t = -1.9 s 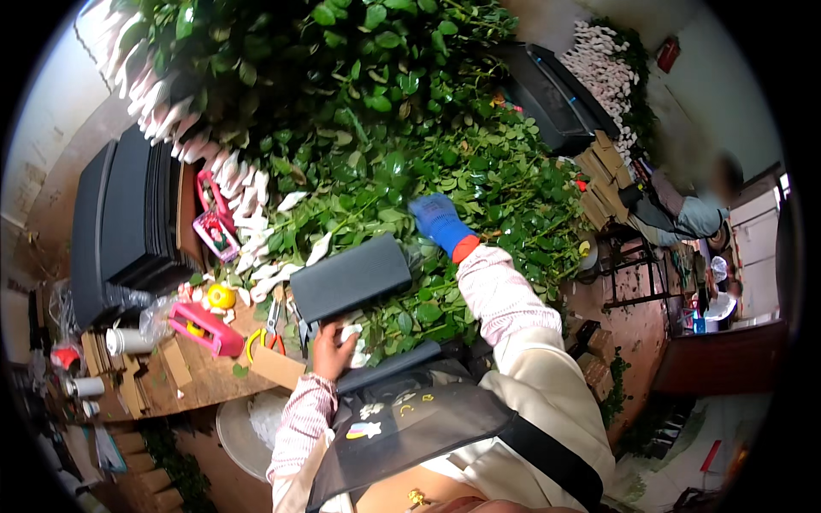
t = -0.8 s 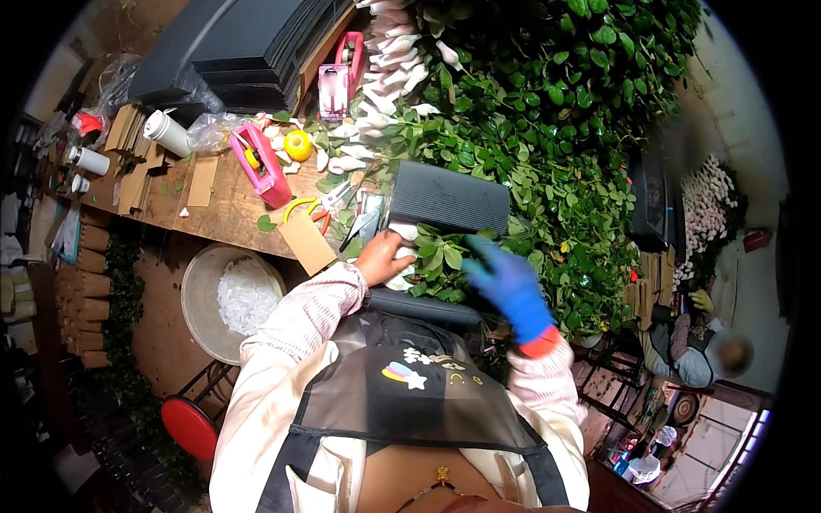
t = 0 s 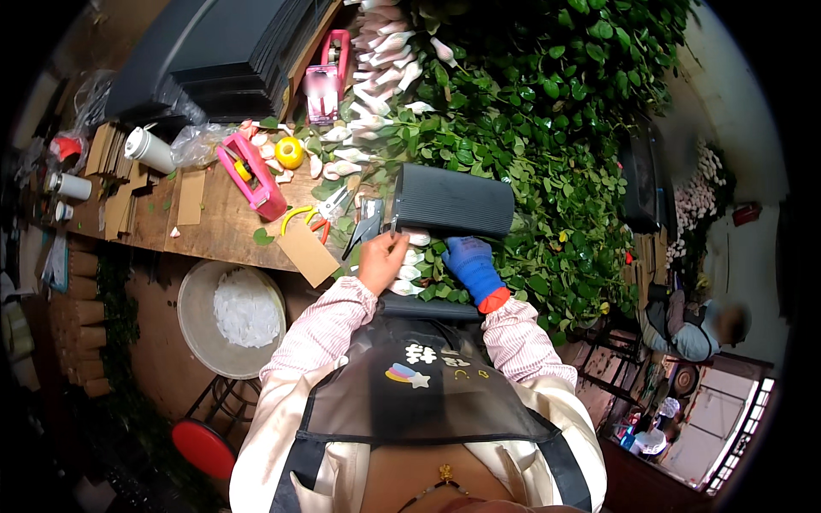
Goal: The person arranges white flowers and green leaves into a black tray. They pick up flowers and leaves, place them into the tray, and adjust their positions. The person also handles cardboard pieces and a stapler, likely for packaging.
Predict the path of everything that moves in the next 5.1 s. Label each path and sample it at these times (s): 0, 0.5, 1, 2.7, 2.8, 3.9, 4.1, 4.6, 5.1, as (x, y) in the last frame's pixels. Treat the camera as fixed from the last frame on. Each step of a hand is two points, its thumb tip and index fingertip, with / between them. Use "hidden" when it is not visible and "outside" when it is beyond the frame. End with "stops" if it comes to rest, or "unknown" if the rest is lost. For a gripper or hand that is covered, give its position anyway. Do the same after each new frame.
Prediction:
leafy rose with white sleeve: (449, 245) (437, 251) stops
left hand: (407, 239)/(399, 247) (400, 239)/(389, 244) (382, 250)/(368, 253) (397, 280)/(384, 279) (398, 278)/(385, 280) (387, 282)/(391, 236) (392, 282)/(388, 235) (403, 295)/(392, 239) (406, 280)/(395, 246)
right hand: (442, 254)/(450, 246) (444, 256)/(444, 247) (441, 261)/(447, 248) (421, 290)/(425, 280) (421, 288)/(425, 279) (422, 286)/(422, 286) (416, 287)/(417, 286) (417, 278)/(424, 267) (418, 277)/(421, 267)

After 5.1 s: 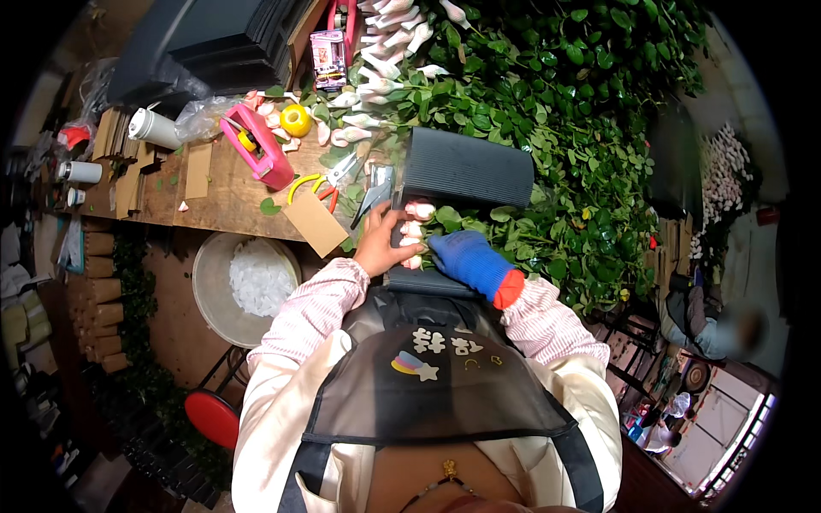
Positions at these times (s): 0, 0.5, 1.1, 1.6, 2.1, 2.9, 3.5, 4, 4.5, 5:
black corrugated wrapping sheet: (462, 195) (462, 195) (462, 195) (462, 195) (462, 193) (459, 227) (458, 226) (457, 202) (450, 220) (450, 220)
brown cardboard piece: (316, 223) (316, 223) (316, 223) (316, 223) (316, 223) (316, 223) (316, 223) (317, 205) (470, 237) (473, 241)
left hand: (418, 251)/(407, 216) (422, 238)/(413, 225) (422, 225)/(408, 204) (418, 228)/(406, 214) (427, 218)/(420, 207) (437, 259)/(451, 213) (427, 225)/(453, 207) (457, 257)/(472, 214) (455, 255)/(463, 233) (113, 169)/(121, 169)
right hand: (431, 249)/(435, 238) (440, 234)/(444, 225) (437, 229)/(436, 215) (438, 227)/(431, 209) (533, 179)/(527, 163) (456, 258)/(457, 237) (369, 265)/(362, 227) (324, 205)/(314, 163) (478, 230)/(482, 230) (478, 232)/(490, 238)

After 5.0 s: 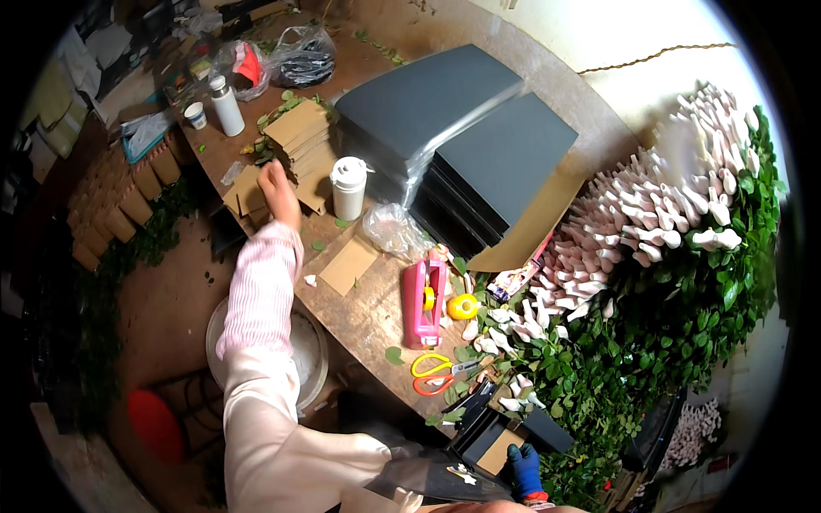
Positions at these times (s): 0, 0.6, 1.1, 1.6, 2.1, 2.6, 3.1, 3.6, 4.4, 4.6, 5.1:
brown cardboard piece: (500, 451) (491, 459) (490, 452) (489, 443) (484, 437) (482, 430) (487, 439) (484, 447) (487, 442) (494, 436) (494, 436)
stack of cardboard pieces: (301, 139) (311, 137) (283, 163) (472, 352) (447, 333) (439, 308) (475, 333) stops
left hand: (282, 164)/(281, 168) (293, 123)/(293, 133) (268, 175)/(264, 173) (453, 365)/(440, 342) (423, 329)/(424, 322) (432, 297)/(426, 289) (453, 409)/(462, 407) (478, 460)/(509, 430) (474, 448)/(503, 430) (474, 450)/(494, 434) (477, 452)/(497, 445)
right hand: (510, 448)/(513, 454) (504, 455)/(503, 457) (502, 448)/(503, 454) (499, 442)/(502, 448) (493, 431)/(498, 432) (492, 430)/(497, 432) (494, 437)/(497, 444) (490, 434)/(495, 434) (465, 475)/(470, 455) (587, 437)/(600, 411) (725, 284)/(728, 279)

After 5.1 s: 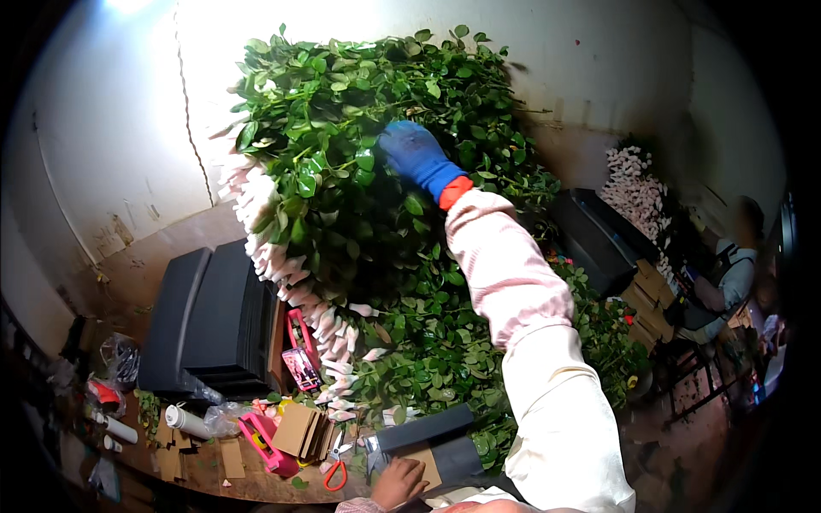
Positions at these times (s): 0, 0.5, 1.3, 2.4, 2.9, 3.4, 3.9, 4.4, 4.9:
leafy rose with white sleeve: (353, 144) (463, 453) (471, 461) stops
bunch of white-sleeved roses: hidden hidden (352, 103) (299, 86) (405, 306) (409, 339) (407, 319) (433, 306) (446, 360)
left hand: (424, 484)/(426, 466) (422, 490)/(416, 462) (419, 488)/(423, 472) (422, 485)/(426, 471) (425, 492)/(422, 480) stops
right hand: (387, 155)/(383, 147) (504, 427)/(495, 423) (387, 120)/(383, 72) (354, 67)/(356, 52) (431, 267)/(421, 256) (420, 310)/(409, 300) (423, 289)/(424, 288) (484, 276)/(485, 262) (491, 364)/(487, 350)

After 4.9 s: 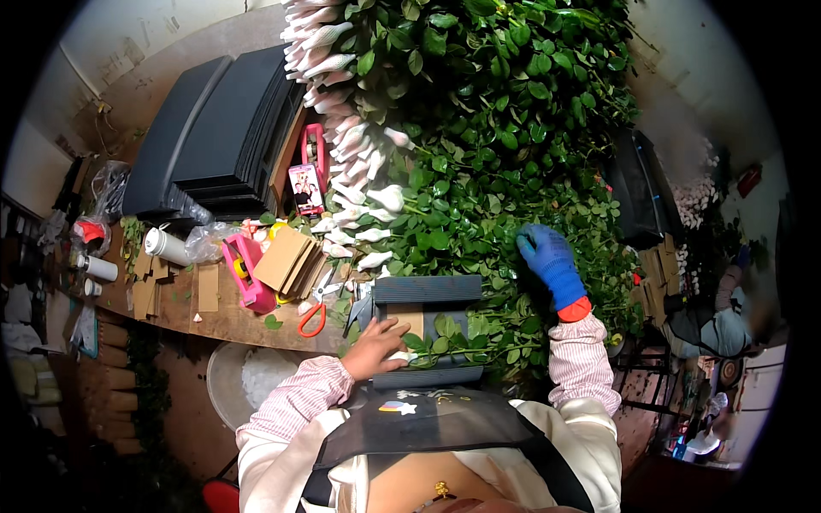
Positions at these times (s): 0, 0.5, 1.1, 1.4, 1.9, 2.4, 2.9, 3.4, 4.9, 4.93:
bunch of white-sleeved roses: (475, 224) (478, 199) (461, 232) (461, 232) (461, 232) (461, 232) hidden hidden hidden hidden
leafy rose with white sleeve: hidden hidden hidden hidden outside outside (488, 193) (477, 231) hidden hidden
leafy rose with white sleeve: hidden hidden hidden hidden hidden hidden hidden outside (399, 70) (406, 94)
left hand: (404, 364)/(403, 350) (405, 365)/(405, 351) (402, 365)/(403, 351) (400, 364)/(401, 350) (401, 363)/(400, 348) (402, 357)/(406, 340) (401, 356)/(411, 337) (401, 348)/(409, 335) (399, 356)/(412, 335) (397, 356)/(411, 334)
right hand: (519, 248)/(521, 233) (531, 219)/(520, 190) (483, 257)/(483, 242) (483, 251)/(489, 215) (490, 267)/(481, 250) outside (548, 220)/(546, 199) outside (481, 37)/(462, 16) (480, 55)/(459, 33)

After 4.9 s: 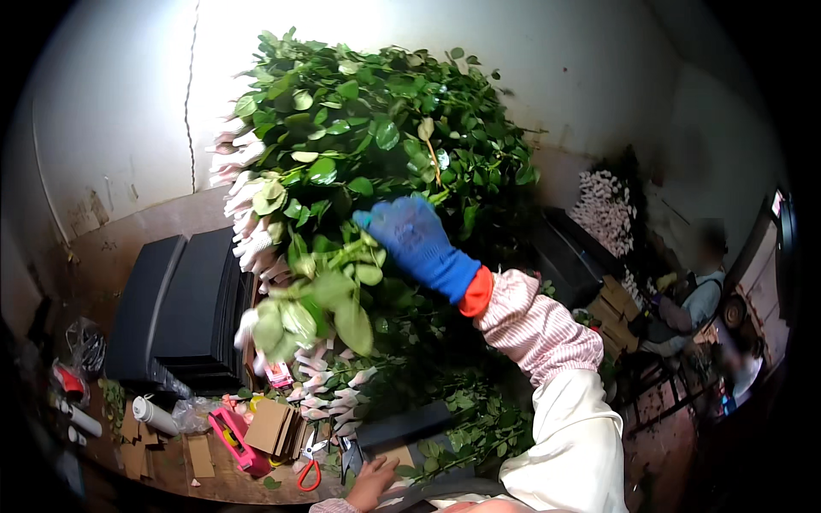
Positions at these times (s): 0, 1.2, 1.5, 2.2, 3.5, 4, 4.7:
leafy rose with white sleeve: (336, 276) (429, 389) hidden hidden hidden hidden hidden
leafy rose with white sleeve: hidden (373, 268) (326, 343) (412, 389) (454, 437) (467, 446) (448, 452)
left hand: (397, 488)/(403, 467) (406, 488)/(401, 479) (397, 491)/(391, 481) (402, 496)/(397, 482) (404, 490)/(381, 457) (404, 491)/(397, 466) (400, 480)/(394, 472)
right hand: (382, 230)/(363, 217) (414, 232)/(411, 227) (385, 303)/(388, 301) (467, 401)/(465, 393) (515, 427)/(506, 416) (518, 429)/(519, 431) (437, 349)/(435, 336)

